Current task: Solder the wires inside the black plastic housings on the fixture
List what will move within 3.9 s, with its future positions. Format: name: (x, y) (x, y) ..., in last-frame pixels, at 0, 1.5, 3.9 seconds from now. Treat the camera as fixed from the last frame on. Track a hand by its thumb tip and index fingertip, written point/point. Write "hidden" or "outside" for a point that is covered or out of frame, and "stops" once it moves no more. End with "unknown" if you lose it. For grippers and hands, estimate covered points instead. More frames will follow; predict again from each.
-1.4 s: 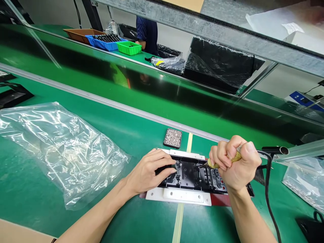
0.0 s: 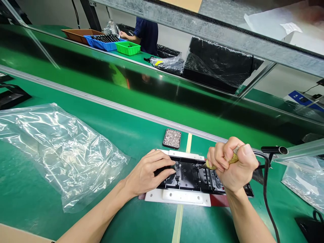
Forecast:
yellow-handled soldering iron: (220, 162) (214, 173) hidden
left hand: (173, 170)/(176, 165) (173, 161)/(178, 159) unknown
right hand: (239, 142)/(230, 160) (247, 145)/(232, 171) unknown

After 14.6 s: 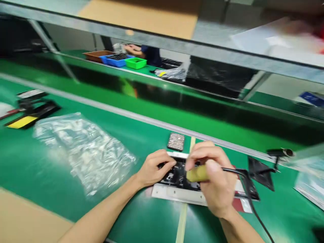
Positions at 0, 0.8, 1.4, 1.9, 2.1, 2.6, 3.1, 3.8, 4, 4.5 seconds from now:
yellow-handled soldering iron: (201, 173) (205, 168) (202, 171) (203, 170) (203, 170) (201, 171) stops
left hand: (172, 164)/(173, 166) (182, 161)/(182, 163) (185, 162)/(184, 164) (186, 162)/(186, 163) (185, 163)/(186, 163) (186, 162)/(185, 164) (185, 163)/(185, 164) (184, 164)/(183, 164) stops
right hand: (209, 162)/(199, 153) (225, 142)/(218, 156) (230, 143)/(225, 164) (228, 144)/(223, 163) (229, 144)/(224, 163) (227, 144)/(223, 164) (228, 145)/(224, 166) (228, 147)/(226, 169) (227, 146)/(225, 169) (228, 147)/(224, 171)

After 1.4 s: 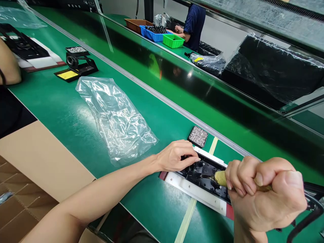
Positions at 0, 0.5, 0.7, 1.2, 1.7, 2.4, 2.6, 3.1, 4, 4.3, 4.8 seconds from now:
right hand: (282, 164)/(265, 185) (275, 163)/(262, 183) (276, 163)/(263, 183) (278, 164)/(261, 184) (280, 166)/(262, 186) (279, 168)/(261, 190) (279, 167)/(260, 189) (282, 169)/(259, 191) (280, 170)/(258, 191) stops

